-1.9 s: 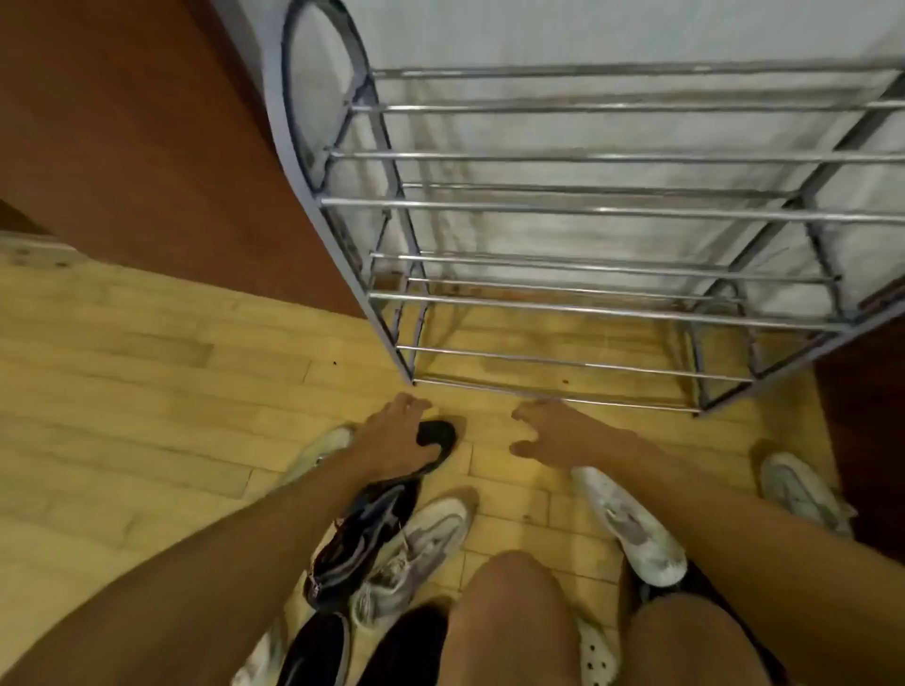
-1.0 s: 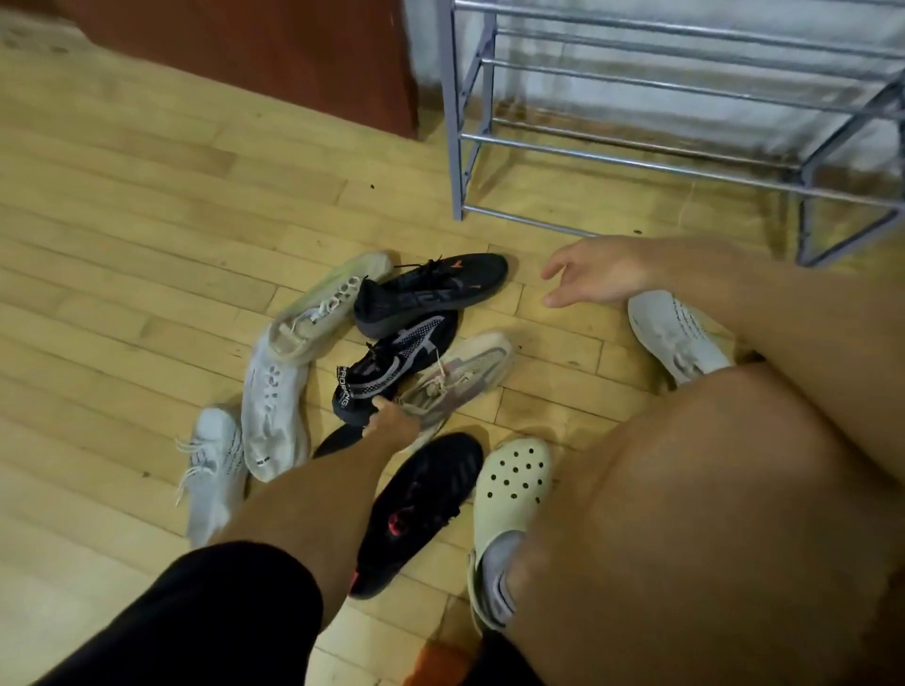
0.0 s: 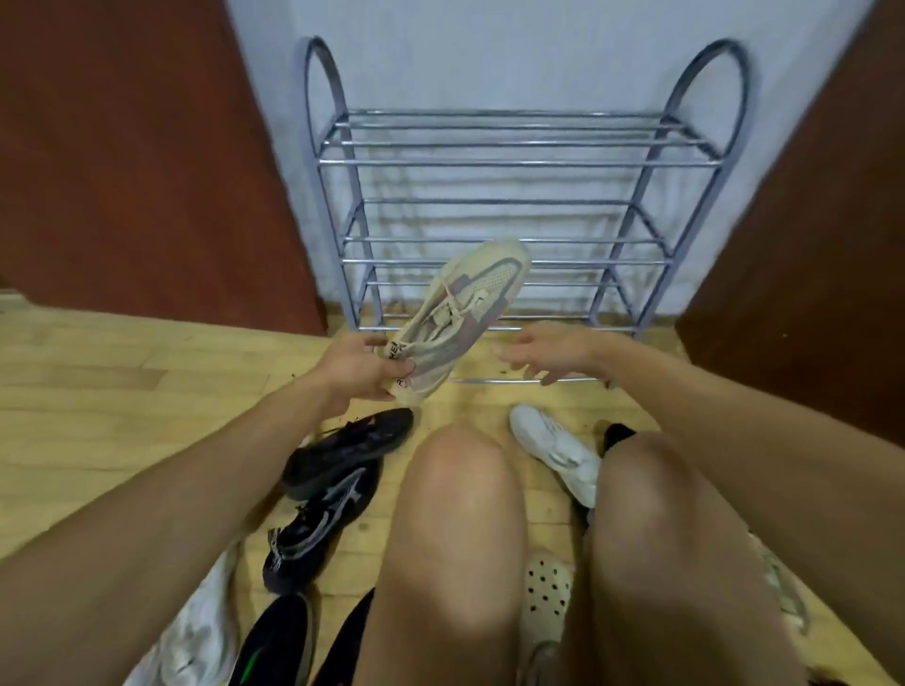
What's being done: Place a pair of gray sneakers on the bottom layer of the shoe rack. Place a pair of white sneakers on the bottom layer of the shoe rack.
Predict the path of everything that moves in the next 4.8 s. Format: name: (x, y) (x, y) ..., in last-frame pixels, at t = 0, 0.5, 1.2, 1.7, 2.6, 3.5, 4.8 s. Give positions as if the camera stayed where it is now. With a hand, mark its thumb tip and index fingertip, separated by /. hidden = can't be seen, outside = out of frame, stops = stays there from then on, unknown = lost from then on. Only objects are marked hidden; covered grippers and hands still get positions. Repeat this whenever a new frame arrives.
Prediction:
gray and beige sneaker: (455, 318) (687, 312) (681, 431) (635, 430) (542, 378) (539, 348) (539, 348)
gray and beige sneaker: (702, 444) (702, 444) (720, 470) (705, 462) (591, 370) (580, 342) (580, 342)
white sneaker with green heel tab: (556, 450) (556, 450) (556, 450) (556, 450) (556, 450) (556, 450) (563, 326)
left hand: (420, 370)/(399, 346) (700, 386)/(668, 383) (672, 471)/(672, 457) (631, 455)/(625, 447) (561, 390)/(542, 392) (558, 371)/(547, 375) (580, 364)/(544, 370)
right hand: (491, 349)/(500, 355) (732, 352)/(719, 349) (759, 498)/(777, 505) (729, 492)/(776, 493) (604, 391)/(611, 398) (598, 384)/(614, 386) (601, 379)/(600, 363)

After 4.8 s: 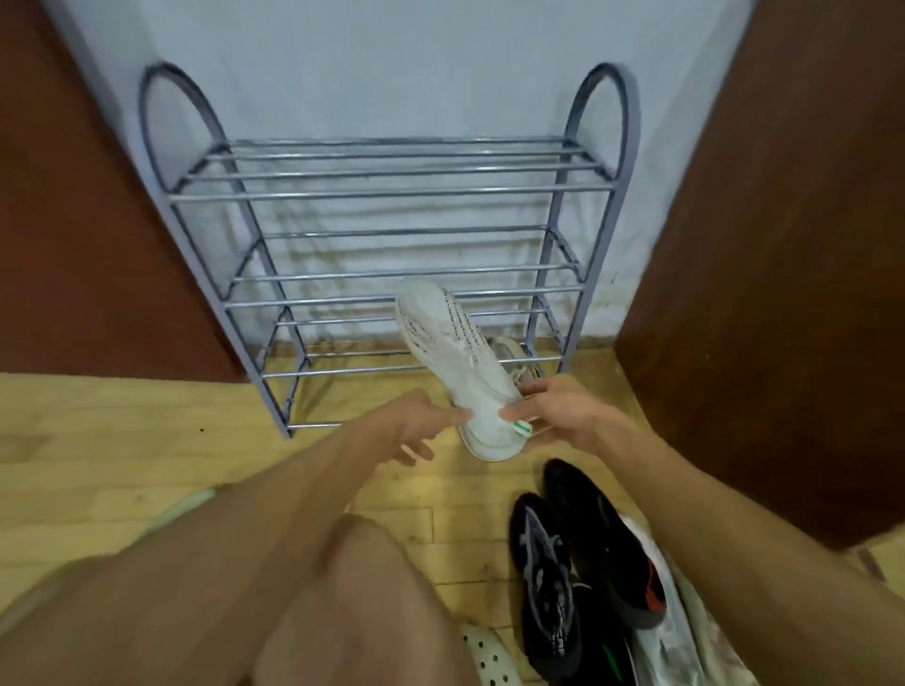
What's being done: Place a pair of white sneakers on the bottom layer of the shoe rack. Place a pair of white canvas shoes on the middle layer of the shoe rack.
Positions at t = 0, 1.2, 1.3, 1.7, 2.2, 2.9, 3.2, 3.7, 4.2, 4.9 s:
white sneaker with green heel tab: (460, 368) (51, 638) (70, 647) (109, 683) outside (284, 494) (352, 434) (381, 379) (383, 387) (383, 387)
white sneaker with green heel tab: hidden outside outside outside outside (194, 533) (290, 443) (339, 380) (340, 388) (340, 388)
left hand: (475, 412)/(445, 418) outside outside outside outside (181, 584)/(172, 586) (286, 483)/(260, 486) (331, 405)/(325, 407) (307, 394)/(303, 408) outside
right hand: (500, 426)/(504, 406) (114, 682)/(137, 653) (129, 685)/(150, 655) outside/(183, 676) outside (281, 531)/(308, 521) (350, 462)/(362, 466) (379, 405)/(388, 409) (372, 409)/(376, 411) (158, 617)/(172, 610)

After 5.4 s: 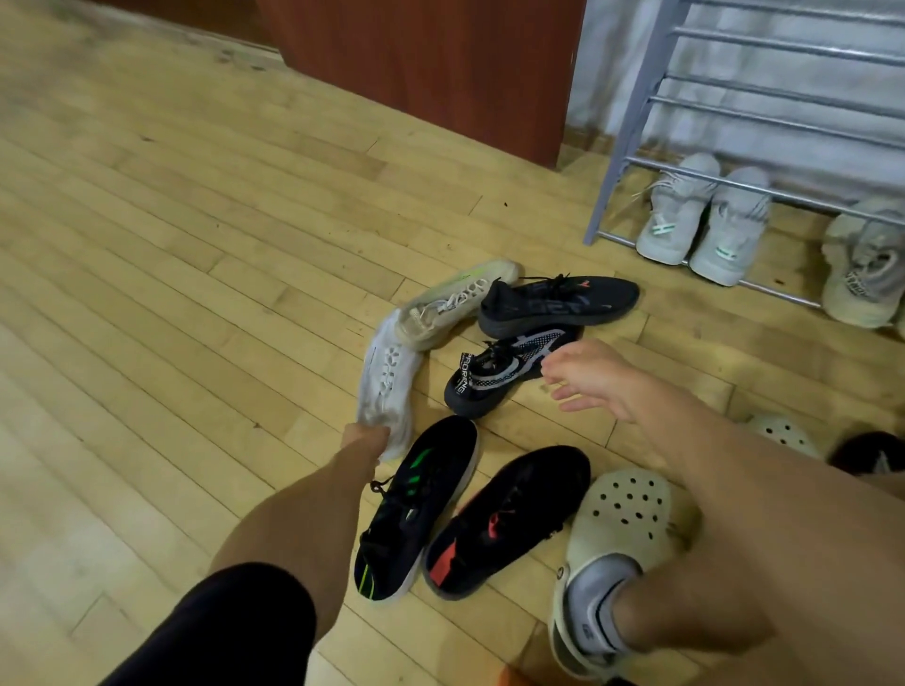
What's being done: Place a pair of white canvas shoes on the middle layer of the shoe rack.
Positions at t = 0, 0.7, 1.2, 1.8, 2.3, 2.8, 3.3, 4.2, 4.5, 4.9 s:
white canvas shoe: (387, 383) (351, 379) (416, 160) outside outside outside outside outside outside outside
left hand: (389, 429)/(367, 433) (339, 417)/(332, 413) (395, 292)/(400, 269) outside outside outside outside outside outside outside
right hand: (546, 367)/(539, 368) (484, 362)/(479, 363) (454, 242)/(482, 234) outside outside outside outside outside outside outside

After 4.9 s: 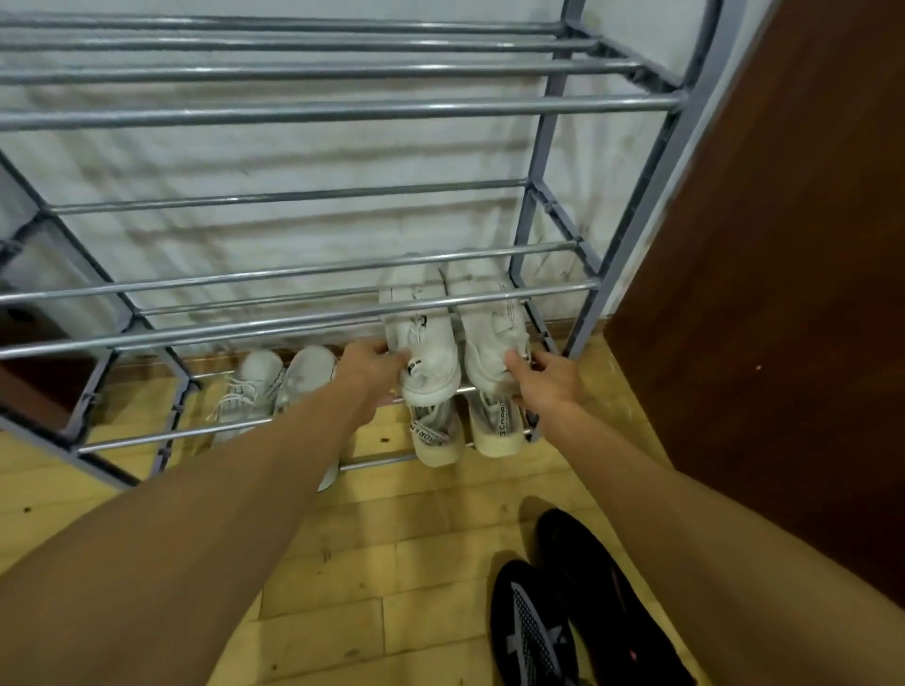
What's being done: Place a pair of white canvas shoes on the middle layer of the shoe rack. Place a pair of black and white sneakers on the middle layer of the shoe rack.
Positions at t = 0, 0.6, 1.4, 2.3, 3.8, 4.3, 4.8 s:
black and white sneaker: (533, 629) (533, 629) (530, 647) (261, 326) (100, 611) (59, 673) outside
left hand: (412, 351)/(406, 347) (554, 561)/(511, 531) outside outside outside outside outside
right hand: (505, 348)/(509, 360) (612, 580)/(623, 534) outside outside outside outside outside

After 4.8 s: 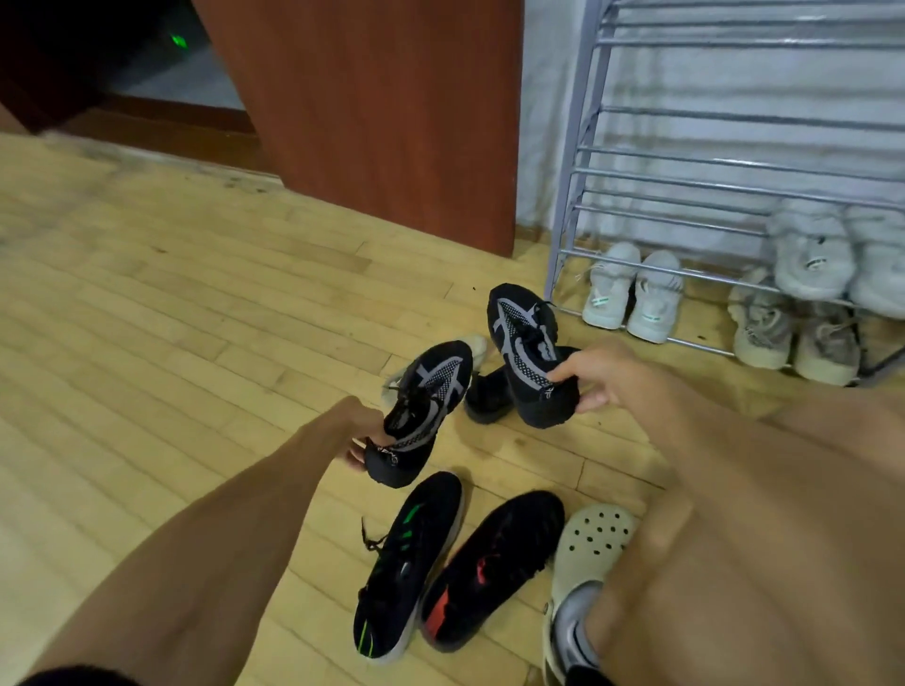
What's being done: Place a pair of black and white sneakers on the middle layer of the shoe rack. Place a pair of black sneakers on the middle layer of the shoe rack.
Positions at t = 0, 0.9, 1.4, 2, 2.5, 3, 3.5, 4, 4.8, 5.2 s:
black and white sneaker: (530, 354) (712, 231) (702, 231) (707, 237) stops
black and white sneaker: (420, 412) (638, 227) (636, 231) (640, 217) stops
black sneaker with orange marks: (491, 395) (491, 395) (491, 395) (491, 395) (491, 395) (524, 388) (536, 379) (800, 82) outside outside
left hand: (388, 447)/(383, 441) (636, 241)/(631, 240) (643, 224)/(627, 239) (524, 336)/(511, 338) (494, 402)/(480, 386) (494, 402)/(470, 382) (518, 418)/(509, 414) (732, 193)/(707, 175) outside outside
right hand: (548, 383)/(561, 372) (714, 254)/(723, 255) (704, 249)/(703, 260) (582, 313)/(591, 308) (552, 354)/(558, 357) (583, 373)/(584, 378) (590, 355)/(593, 356) (762, 204)/(755, 193) outside outside

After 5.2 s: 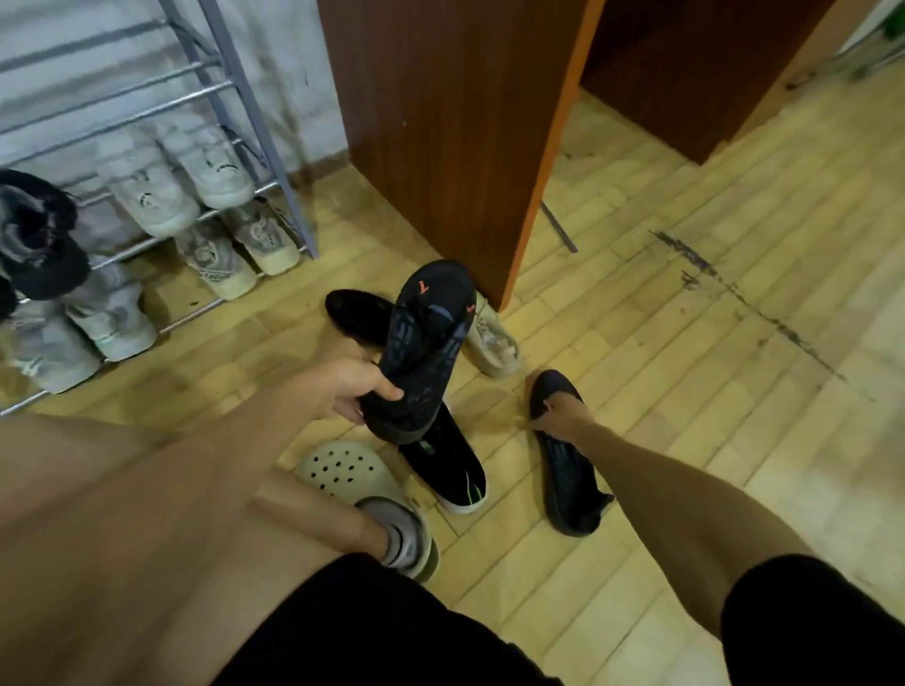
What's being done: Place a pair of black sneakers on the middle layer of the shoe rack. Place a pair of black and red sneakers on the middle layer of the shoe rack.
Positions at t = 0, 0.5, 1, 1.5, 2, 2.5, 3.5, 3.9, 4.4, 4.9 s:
black sneaker with orange marks: (420, 351) (414, 358) (386, 325) (118, 211) (12, 72) (33, 75) stops
black sneaker with orange marks: (566, 455) (563, 461) (483, 382) (220, 174) (89, 33) (97, 37) (125, 53) stops
black and red sneaker: (362, 317) (362, 317) (362, 317) (362, 317) (362, 317) (362, 317) (376, 320) (365, 320) (81, 234) outside
left hand: (400, 395)/(389, 377) (400, 410)/(395, 395) (380, 393)/(363, 370) (126, 265)/(116, 268) (13, 92)/outside (10, 59)/(8, 102) (336, 345)/(335, 346) (333, 337)/(335, 343) (134, 256)/(126, 287) outside
right hand: (532, 424)/(546, 413) (565, 524)/(580, 481) (516, 446)/(518, 408) (298, 243)/(296, 213) (154, 68)/(155, 57) (138, 47)/(163, 55) (418, 341)/(434, 334) (413, 351)/(415, 348) (229, 282)/(225, 274) outside

